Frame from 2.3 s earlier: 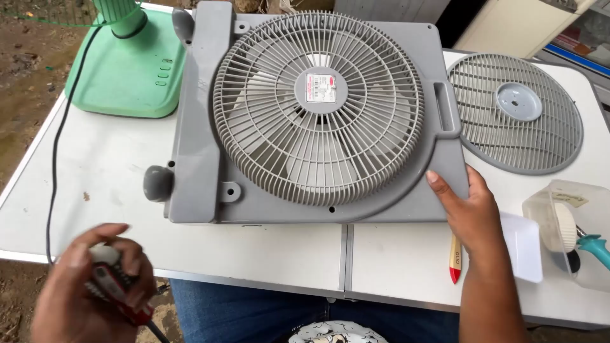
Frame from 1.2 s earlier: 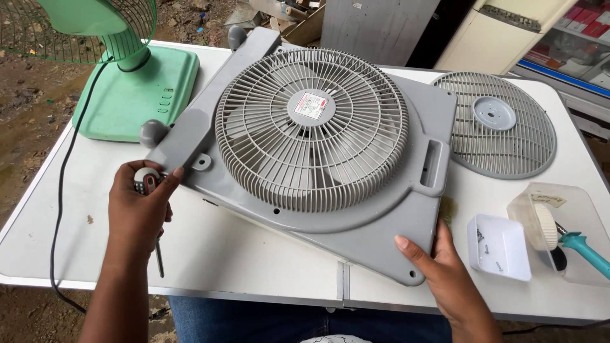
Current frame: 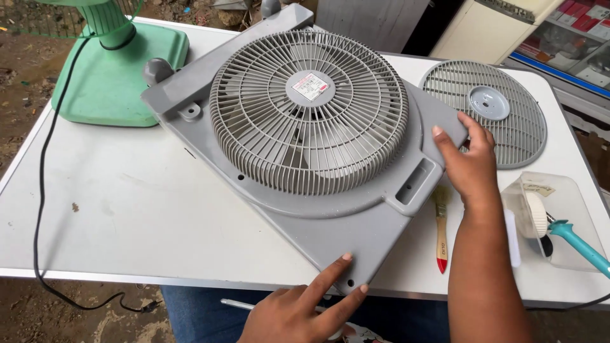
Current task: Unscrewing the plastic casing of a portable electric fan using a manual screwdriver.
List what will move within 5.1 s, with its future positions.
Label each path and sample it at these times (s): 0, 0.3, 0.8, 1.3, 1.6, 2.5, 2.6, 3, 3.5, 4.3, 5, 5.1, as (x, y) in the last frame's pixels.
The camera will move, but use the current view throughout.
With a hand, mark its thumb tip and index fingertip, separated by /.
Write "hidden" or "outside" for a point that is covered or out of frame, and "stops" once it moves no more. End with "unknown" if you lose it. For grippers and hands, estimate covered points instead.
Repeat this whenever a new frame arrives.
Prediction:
grey box fan: (307, 126) (307, 127) (312, 132) (308, 127) (303, 129) (295, 122) (294, 121) (300, 108) (302, 106) (305, 96) stops
screwdriver with stars-and-stripes handle: (286, 319) (286, 317) (197, 313) (130, 262) (155, 306) (163, 283) (150, 274) (152, 231) (149, 217) (441, 119) (444, 115) (439, 113)
left hand: (343, 311)/(362, 286) (345, 306)/(348, 286) (256, 314)/(257, 283) (151, 229)/(143, 226) (205, 263)/(192, 255) (190, 265)/(193, 235) (178, 257)/(179, 224) (179, 215)/(167, 187) (181, 205)/(161, 171) (475, 123)/(473, 90) (464, 125)/(475, 89) (458, 125)/(469, 91)
right hand: (439, 130)/(460, 114) (434, 139)/(460, 114) (424, 192)/(455, 164) (374, 274)/(411, 241) (325, 331)/(356, 270) (410, 193)/(441, 147) (401, 203)/(433, 149) (407, 199)/(433, 157) (409, 202)/(433, 158) (418, 157)/(428, 143) (422, 145)/(432, 123) (419, 145)/(430, 116)

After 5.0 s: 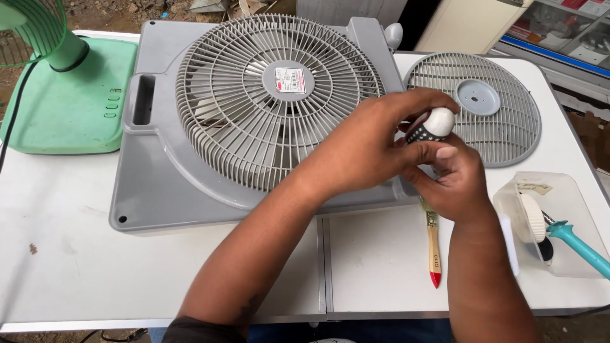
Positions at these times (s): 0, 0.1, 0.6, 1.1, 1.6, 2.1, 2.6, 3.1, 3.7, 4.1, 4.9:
left hand: (444, 149)/(454, 108) (438, 148)/(447, 109) (445, 145)/(442, 103) (439, 147)/(447, 108) (440, 157)/(444, 114) (425, 149)/(442, 115) (418, 150)/(449, 103) (436, 152)/(451, 118) (413, 139)/(443, 108) (421, 143)/(448, 111) (414, 151)/(453, 119)
right hand: (403, 164)/(412, 138) (400, 163)/(410, 131) (398, 153)/(406, 160) (396, 157)/(407, 154) (395, 160)/(407, 148) (393, 158)/(416, 133) (404, 165)/(402, 150) (399, 161)/(400, 162) (398, 159)/(401, 156) (399, 161)/(404, 164) (396, 167)/(430, 115)

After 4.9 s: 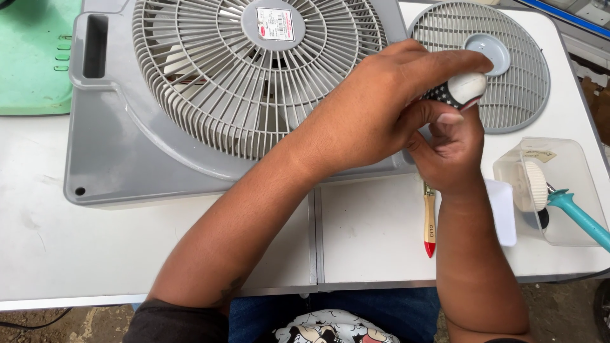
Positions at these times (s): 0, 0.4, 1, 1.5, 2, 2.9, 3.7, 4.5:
left hand: (427, 109)/(481, 66) (434, 105)/(475, 63) (418, 113)/(467, 63) (434, 113)/(472, 65) (424, 112)/(471, 64) (412, 110)/(458, 59) (425, 106)/(474, 60) (460, 109)/(463, 67)
right hand: (401, 129)/(445, 66) (394, 126)/(416, 104) (399, 119)/(414, 142) (412, 120)/(435, 143) (411, 122)/(432, 136) (412, 119)/(422, 115) (412, 107)/(426, 106) (406, 117)/(423, 139)

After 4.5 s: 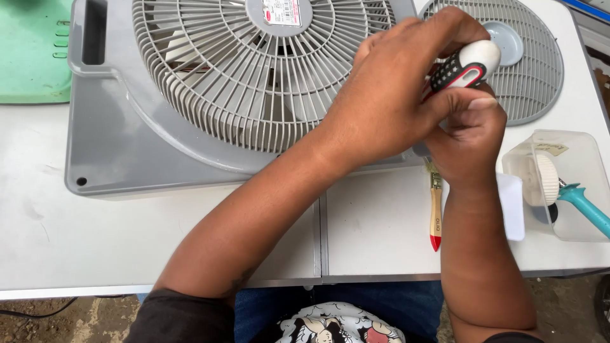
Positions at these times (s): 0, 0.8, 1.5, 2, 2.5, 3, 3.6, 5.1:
left hand: (473, 97)/(478, 51) (491, 106)/(505, 8) (473, 96)/(468, 52) (495, 90)/(461, 49) (482, 92)/(446, 54) (493, 92)/(449, 51) (482, 81)/(485, 19) (475, 72)/(492, 24)
right hand: (413, 106)/(430, 129) (414, 112)/(425, 116) (412, 118)/(411, 123) (403, 109)/(418, 94) (406, 105)/(422, 96) (403, 110)/(415, 110) (423, 110)/(421, 106) (424, 107)/(429, 63)

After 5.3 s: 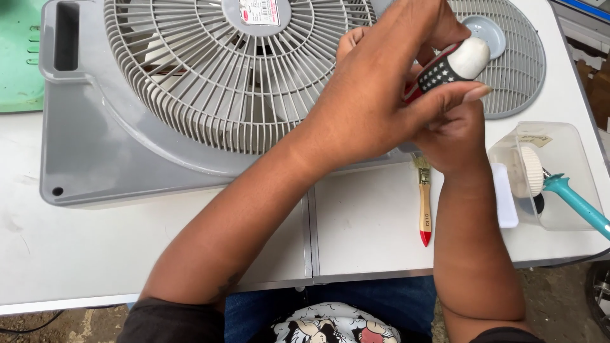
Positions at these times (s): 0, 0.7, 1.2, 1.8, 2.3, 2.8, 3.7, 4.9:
screwdriver with stars-and-stripes handle: (437, 76) (433, 57) (434, 61) (436, 59) (440, 55) (430, 70) (432, 71) (432, 50)
left hand: (482, 85)/(453, 52) (470, 48)/(490, 9) (475, 70)/(487, 25) (478, 73)/(469, 7) (462, 56)/outside (449, 83)/(484, 22) (463, 80)/(482, 30) (464, 52)/(476, 8)
right hand: (403, 111)/(412, 111) (410, 102)/(431, 46) (409, 111)/(409, 94) (417, 99)/(435, 124) (407, 112)/(424, 50) (407, 122)/(414, 115) (409, 119)/(418, 112) (410, 106)/(417, 68)

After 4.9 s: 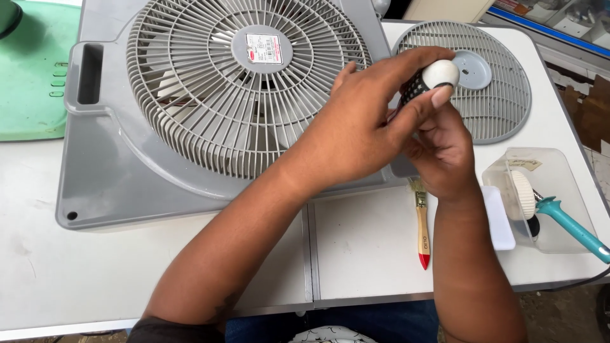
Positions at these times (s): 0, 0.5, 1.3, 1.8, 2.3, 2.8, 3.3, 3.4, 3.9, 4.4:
screwdriver with stars-and-stripes handle: (417, 89) (418, 101) (419, 107) (425, 100) (416, 99) (418, 104) (426, 110) (424, 107) (416, 98) (417, 95)
left hand: (441, 94)/(451, 56) (458, 120)/(426, 85) (468, 127)/(429, 95) (465, 120)/(437, 78) (442, 99)/(454, 58) (453, 118)/(437, 81) (472, 136)/(425, 98) (466, 133)/(426, 95) (448, 109)/(440, 59) (439, 104)/(447, 60)
right hand: (400, 136)/(405, 102) (385, 143)/(395, 136) (391, 138)/(412, 151) (402, 133)/(414, 148) (399, 132)/(402, 95) (398, 151)/(401, 110) (392, 139)/(414, 123) (398, 131)/(412, 114) (401, 136)/(416, 124) (396, 139)/(404, 127)

